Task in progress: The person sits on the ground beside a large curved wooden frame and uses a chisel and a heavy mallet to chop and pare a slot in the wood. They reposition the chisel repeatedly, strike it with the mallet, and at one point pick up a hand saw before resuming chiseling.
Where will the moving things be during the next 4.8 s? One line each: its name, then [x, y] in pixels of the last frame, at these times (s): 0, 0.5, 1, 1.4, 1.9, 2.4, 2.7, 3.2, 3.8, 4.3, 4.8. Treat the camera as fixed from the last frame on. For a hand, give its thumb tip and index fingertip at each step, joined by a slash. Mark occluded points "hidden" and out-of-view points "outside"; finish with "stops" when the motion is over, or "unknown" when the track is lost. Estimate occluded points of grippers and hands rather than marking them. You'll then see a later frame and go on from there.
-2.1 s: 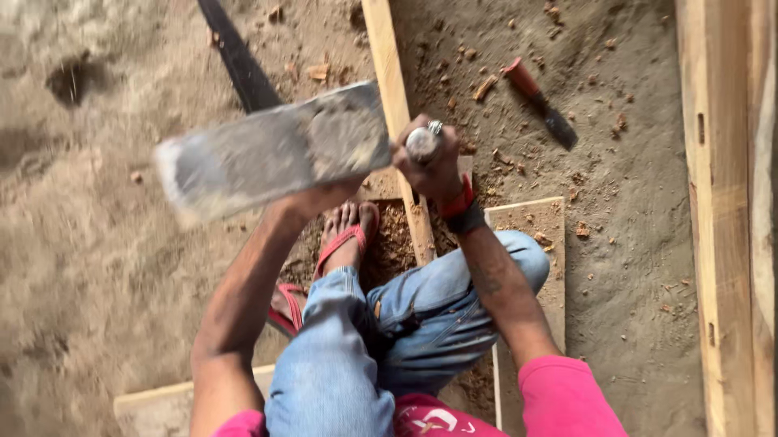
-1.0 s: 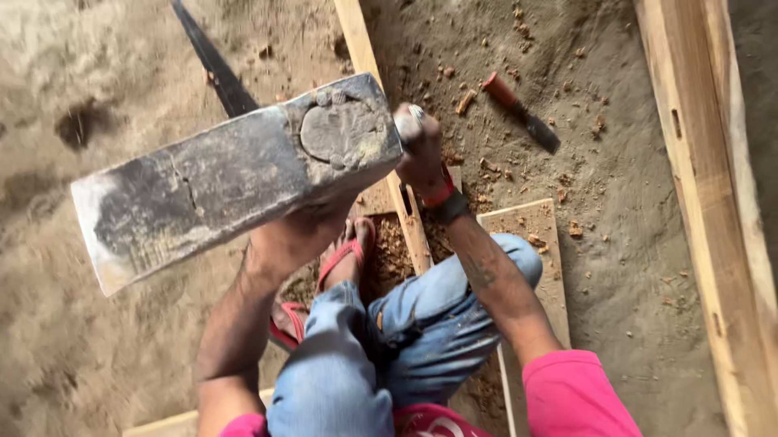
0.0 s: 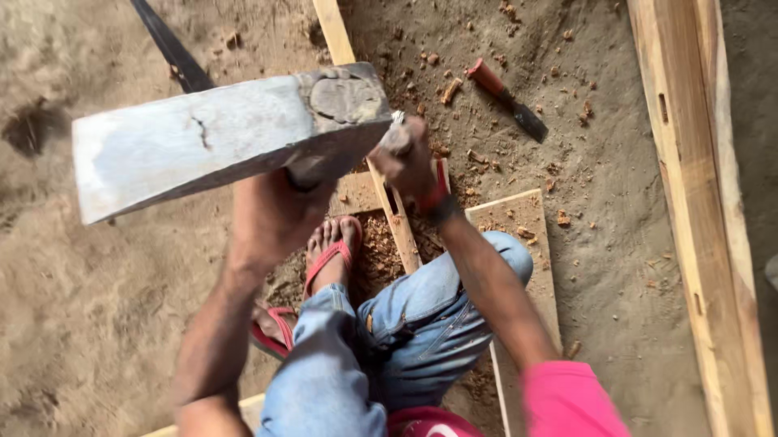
steel adze with wooden handle: [233, 138] [178, 190] [140, 224] [269, 133] [216, 143] [178, 143] [298, 96] [227, 121] [186, 81] [248, 88] [227, 82]
narrow dark-handled chisel: [397, 143] [402, 159] [397, 157] [385, 150] [377, 114] [383, 155] [379, 137] [376, 138] [366, 128] [363, 98] [359, 114]
left hand: [325, 183]/[322, 153] [315, 201]/[303, 180] [306, 201]/[285, 163] [317, 163]/[311, 149] [312, 176]/[303, 148] [308, 174]/[302, 143] [315, 152]/[308, 131] [304, 164]/[297, 134] [298, 138]/[289, 124] [307, 143]/[291, 120] [302, 131]/[289, 119]
right hand: [376, 157]/[383, 156] [365, 139]/[374, 136] [368, 159]/[377, 161] [363, 151]/[373, 142] [355, 111]/[362, 101] [358, 148]/[368, 154] [355, 151]/[359, 144] [350, 134]/[357, 130] [342, 130]/[349, 132] [344, 109]/[345, 108] [343, 110]/[353, 116]

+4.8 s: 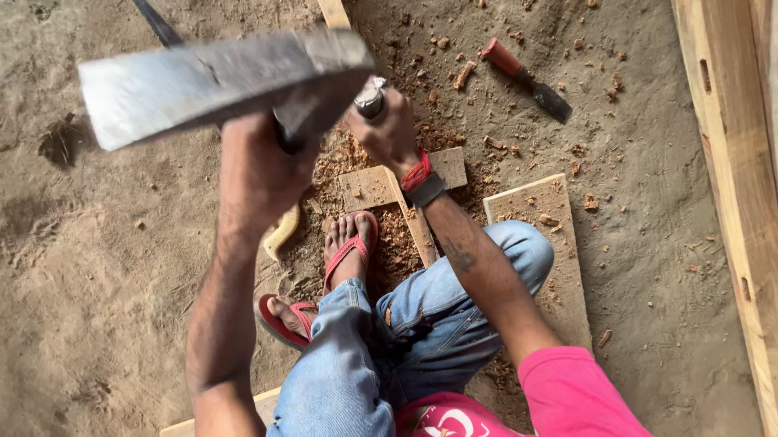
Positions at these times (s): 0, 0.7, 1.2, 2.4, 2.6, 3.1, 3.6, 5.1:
steel adze with wooden handle: [231, 85] [224, 12] [287, 69] [251, 136] [252, 135] [231, 195] [310, 124] [303, 178]
narrow dark-handled chisel: [370, 104] [377, 94] [394, 130] [425, 151] [473, 108] [402, 134] stops
wide red-handled chisel: [526, 80] [526, 80] [526, 80] [526, 80] [526, 80] [536, 87] [562, 13] [467, 177]
left hand: [307, 128]/[294, 117] [304, 80]/[289, 57] [326, 129]/[312, 97] [331, 130]/[334, 119] [332, 131]/[335, 124] [331, 158]/[331, 150] [384, 123]/[375, 99] [414, 172]/[355, 95]
right hand: [351, 103]/[362, 108] [353, 89]/[365, 100] [362, 123]/[377, 121] [408, 129]/[420, 108] [437, 98]/[450, 74] [469, 57]/[495, 10] [548, 1]/outside [443, 173]/[455, 172]

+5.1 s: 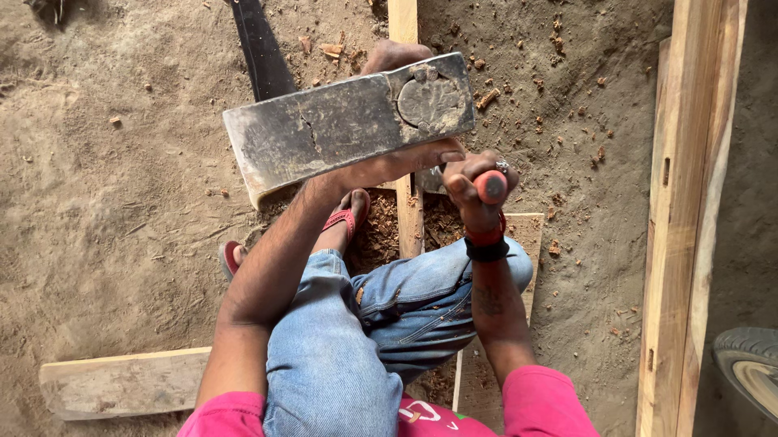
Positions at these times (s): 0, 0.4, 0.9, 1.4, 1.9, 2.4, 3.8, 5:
steel adze with wooden handle: [350, 126] [376, 222] [385, 222] [340, 189] [351, 202] [392, 173] [344, 173] [329, 178]
narrow dark-handled chisel: [445, 123] [445, 123] [445, 123] [445, 123] [445, 123] [445, 123] [495, 85] [445, 200]
wide red-handled chisel: [479, 185] [489, 188] [505, 193] [523, 199] [476, 190] hidden [526, 126] [526, 126]
left hand: [453, 156]/[432, 66] [457, 211]/[454, 151] [440, 218]/[436, 165] [425, 195]/[417, 148] [431, 205]/[412, 139] [434, 202]/[427, 153] [438, 196]/[404, 115] [420, 186]/[403, 118]
right hand: [455, 177]/[465, 180] [437, 227]/[433, 194] [425, 220]/[416, 189] [474, 195]/[483, 186] [429, 191]/[463, 173] [406, 184]/[424, 168] [466, 87]/[480, 78] [397, 205]/[412, 194]

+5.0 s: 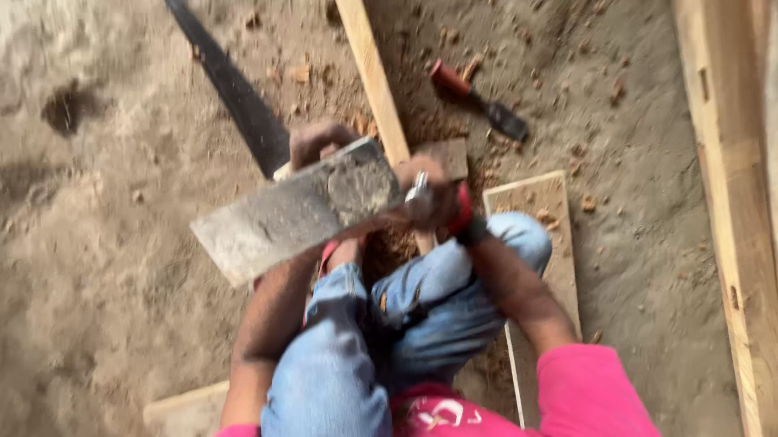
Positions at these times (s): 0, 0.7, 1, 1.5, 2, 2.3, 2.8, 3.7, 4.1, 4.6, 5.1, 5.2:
steel adze with wooden handle: [299, 209] [305, 231] [310, 212] [271, 229] [301, 164] [261, 192] [339, 84] [201, 156] [258, 78] [262, 136] [191, 106] [230, 73]
narrow dark-handled chisel: [417, 200] [419, 169] [428, 164] [399, 144] [419, 186] [411, 157] [408, 152] [403, 143] [391, 117] [378, 82] [389, 121] [390, 114]
left hand: [394, 191]/[355, 129] [395, 201]/[368, 146] [408, 177]/[394, 128] [353, 189]/[335, 136] [389, 195]/[383, 146] [386, 205]/[336, 118] [406, 136]/[395, 108] [353, 182]/[320, 103] [398, 120]/[381, 87] [370, 170]/[359, 129] [352, 129]/[337, 87] [368, 112]/[358, 79]
right hand: [386, 209]/[400, 194] [383, 157]/[397, 156] [380, 133]/[392, 128] [381, 153]/[388, 148] [387, 155]/[391, 146] [381, 134]/[387, 127] [370, 138]/[379, 133] [374, 136]/[383, 124] [369, 130]/[368, 122] [361, 101]/[366, 92] [366, 130]/[372, 130] [367, 126]/[368, 121]

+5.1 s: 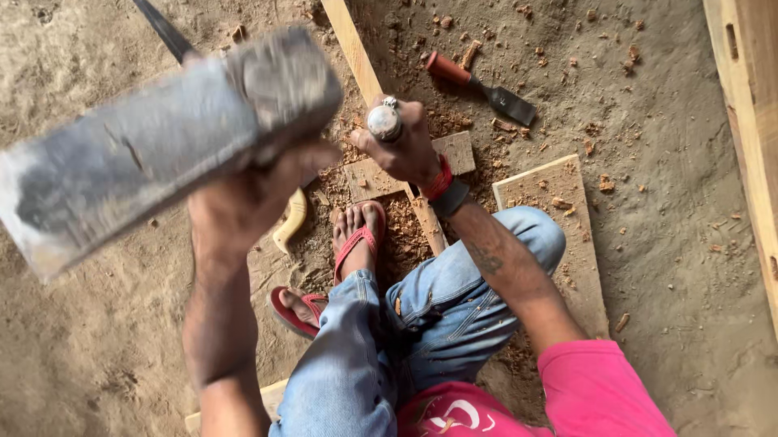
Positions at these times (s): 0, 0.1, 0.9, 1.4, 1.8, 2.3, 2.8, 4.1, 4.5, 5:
steel adze with wooden handle: [173, 148] [212, 104] [208, 150] [296, 85] [234, 138] [179, 152] [233, 77] [255, 111] [129, 43] [165, 77]
narrow dark-handled chisel: [384, 125] [385, 118] [383, 118] [396, 120] [389, 126] [386, 116] [380, 106] [386, 97] [376, 97] [375, 84]
left hand: [341, 149]/[321, 104] [358, 124]/[345, 89] [336, 170]/[325, 131] [383, 131]/[377, 96] [359, 158]/[344, 120] [330, 170]/[316, 130] [356, 110]/[349, 90] [359, 139]/[346, 107] [333, 57]/[320, 46] [318, 108]/[301, 68]
right hand: [364, 133]/[370, 132] [365, 129]/[365, 123] [369, 131]/[380, 133] [367, 138]/[363, 135] [363, 122]/[369, 122] [363, 127]/[374, 123] [358, 117]/[366, 113] [363, 110]/[368, 97] [355, 101]/[362, 108] [357, 101]/[369, 106]

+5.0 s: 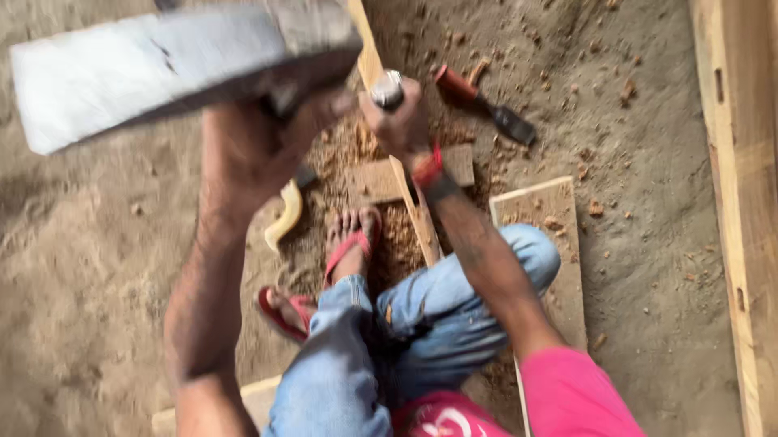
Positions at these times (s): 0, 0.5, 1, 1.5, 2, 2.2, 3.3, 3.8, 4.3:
steel adze with wooden handle: [188, 68] [323, 16] [257, 65] [350, 26] [276, 70] [294, 106] [283, 134] [300, 135] [289, 163]
narrow dark-handled chisel: [387, 93] [389, 92] [390, 87] [390, 87] [390, 81] [404, 84] [482, 100] [440, 118] [477, 170]
left hand: [344, 115]/[326, 73] [385, 48]/[364, 31] [360, 107]/[346, 72] [373, 53]/[356, 49] [378, 107]/[366, 77] [409, 145]/[405, 96] [389, 153]/[383, 137] [393, 148]/[386, 135] [375, 162]/[383, 138]
right hand: [367, 108]/[378, 114] [362, 90]/[367, 95] [373, 95]/[379, 102] [363, 76]/[369, 83] [360, 87]/[368, 78] [382, 71]/[382, 63] [437, 96]/[457, 74] [417, 114]/[437, 51] outside

